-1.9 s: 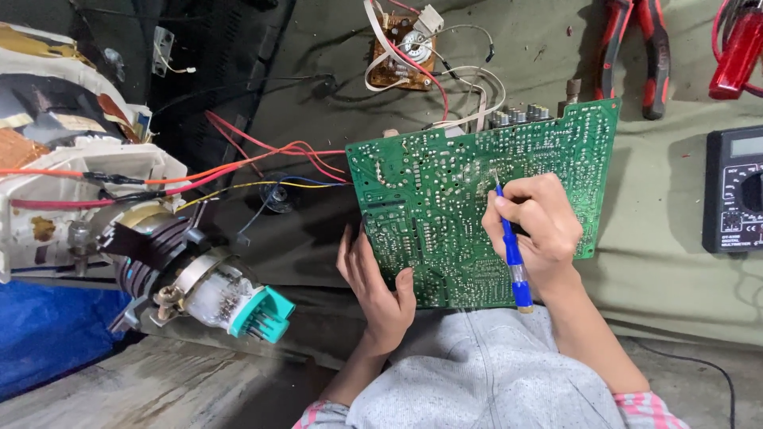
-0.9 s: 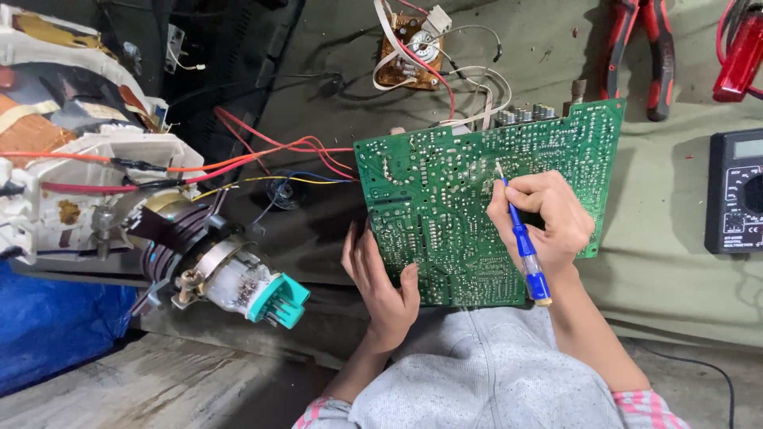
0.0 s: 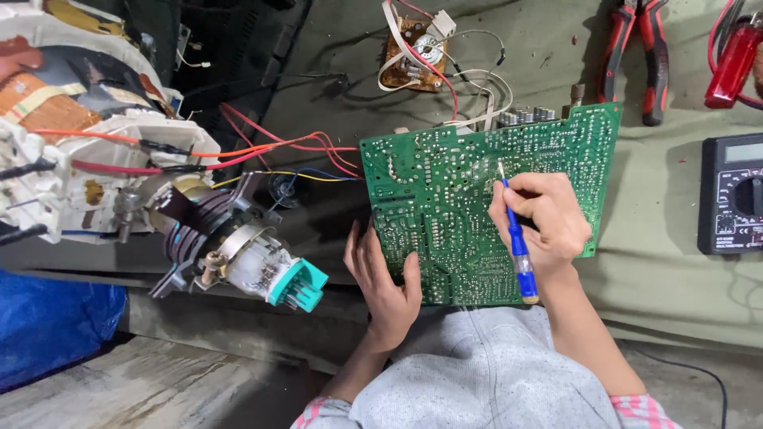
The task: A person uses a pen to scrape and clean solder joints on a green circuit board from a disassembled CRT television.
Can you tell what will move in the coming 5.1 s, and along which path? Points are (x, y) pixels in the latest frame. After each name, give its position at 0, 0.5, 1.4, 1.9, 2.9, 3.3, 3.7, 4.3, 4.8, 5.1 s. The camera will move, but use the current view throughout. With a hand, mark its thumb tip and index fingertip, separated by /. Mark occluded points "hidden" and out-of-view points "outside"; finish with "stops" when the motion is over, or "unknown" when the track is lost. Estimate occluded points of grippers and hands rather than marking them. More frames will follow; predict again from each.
blue pen-style tester screwdriver: (516, 236) (509, 236) (514, 234) (514, 236) (515, 235) (518, 236) (523, 233) stops

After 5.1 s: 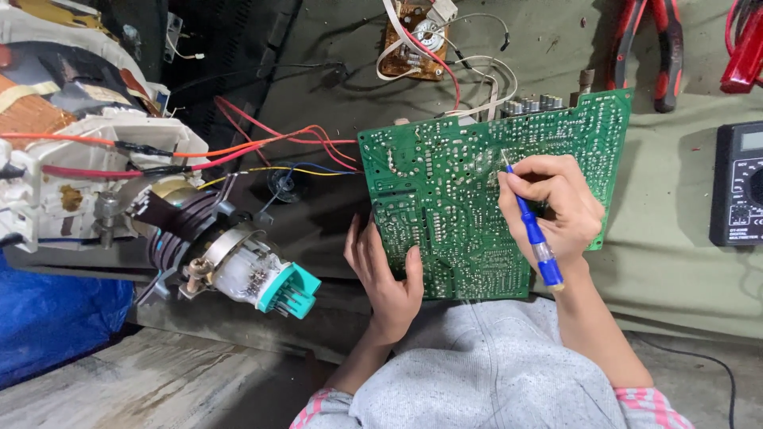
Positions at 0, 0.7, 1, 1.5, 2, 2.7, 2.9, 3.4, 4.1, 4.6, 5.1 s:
blue pen-style tester screwdriver: (532, 226) (532, 229) (560, 227) (626, 237) (560, 232) (527, 243) (526, 248) (519, 249) (521, 246) stops
left hand: (417, 245)/(372, 215) (421, 244)/(377, 215) (426, 240)/(381, 211) (425, 245)/(391, 214) (421, 243)/(386, 214) (421, 246)/(384, 215) (422, 245)/(386, 213) (419, 246)/(383, 215) (420, 241)/(377, 213) stops
right hand: (507, 168)/(514, 190) (509, 170)/(516, 192) (525, 176)/(532, 194) (597, 221)/(576, 205) (535, 198)/(556, 201) (508, 202)/(521, 218) (507, 208)/(524, 221) (498, 211)/(519, 228) (505, 197)/(509, 223) stops

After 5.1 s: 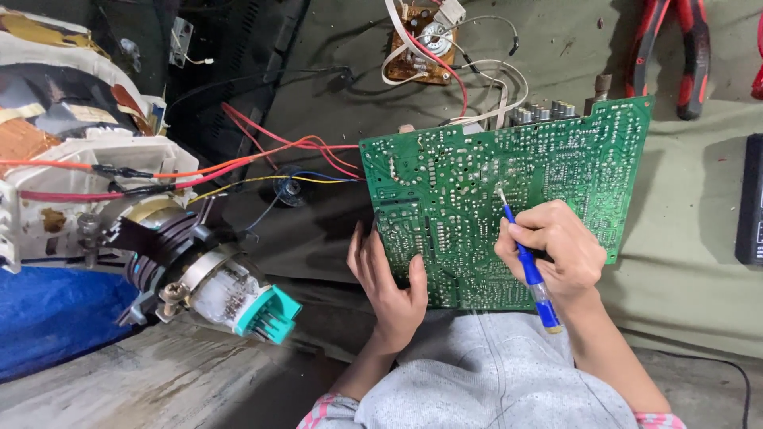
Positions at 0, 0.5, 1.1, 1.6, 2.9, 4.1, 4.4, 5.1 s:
blue pen-style tester screwdriver: (528, 263) (527, 266) (527, 259) (525, 256) (524, 270) (512, 275) stops
right hand: (509, 212)/(515, 237) (505, 215)/(514, 241) (512, 208)/(515, 233) (508, 208)/(511, 232) (508, 209)/(512, 240) (503, 218)/(501, 244) (501, 220)/(502, 246) (503, 218)/(507, 247)

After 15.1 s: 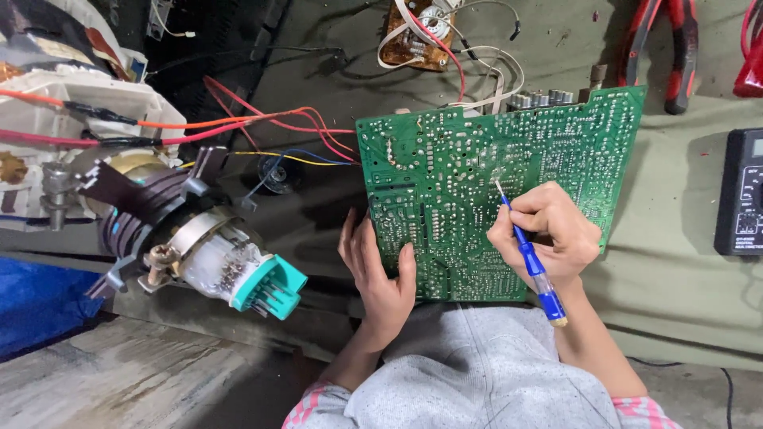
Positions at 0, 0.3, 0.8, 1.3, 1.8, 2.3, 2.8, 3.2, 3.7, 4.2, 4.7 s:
blue pen-style tester screwdriver: (529, 254) (529, 253) (527, 250) (525, 247) (526, 243) (532, 244) (531, 237) (528, 243) (528, 242) (529, 244) (539, 243)
right hand: (505, 201)/(514, 228) (506, 199)/(514, 229) (505, 195)/(511, 221) (503, 194)/(510, 218) (508, 187)/(511, 213) (509, 189)/(515, 213) (507, 182)/(513, 203) (509, 183)/(514, 212) (518, 182)/(518, 211) (516, 185)/(516, 213) (527, 182)/(525, 210)

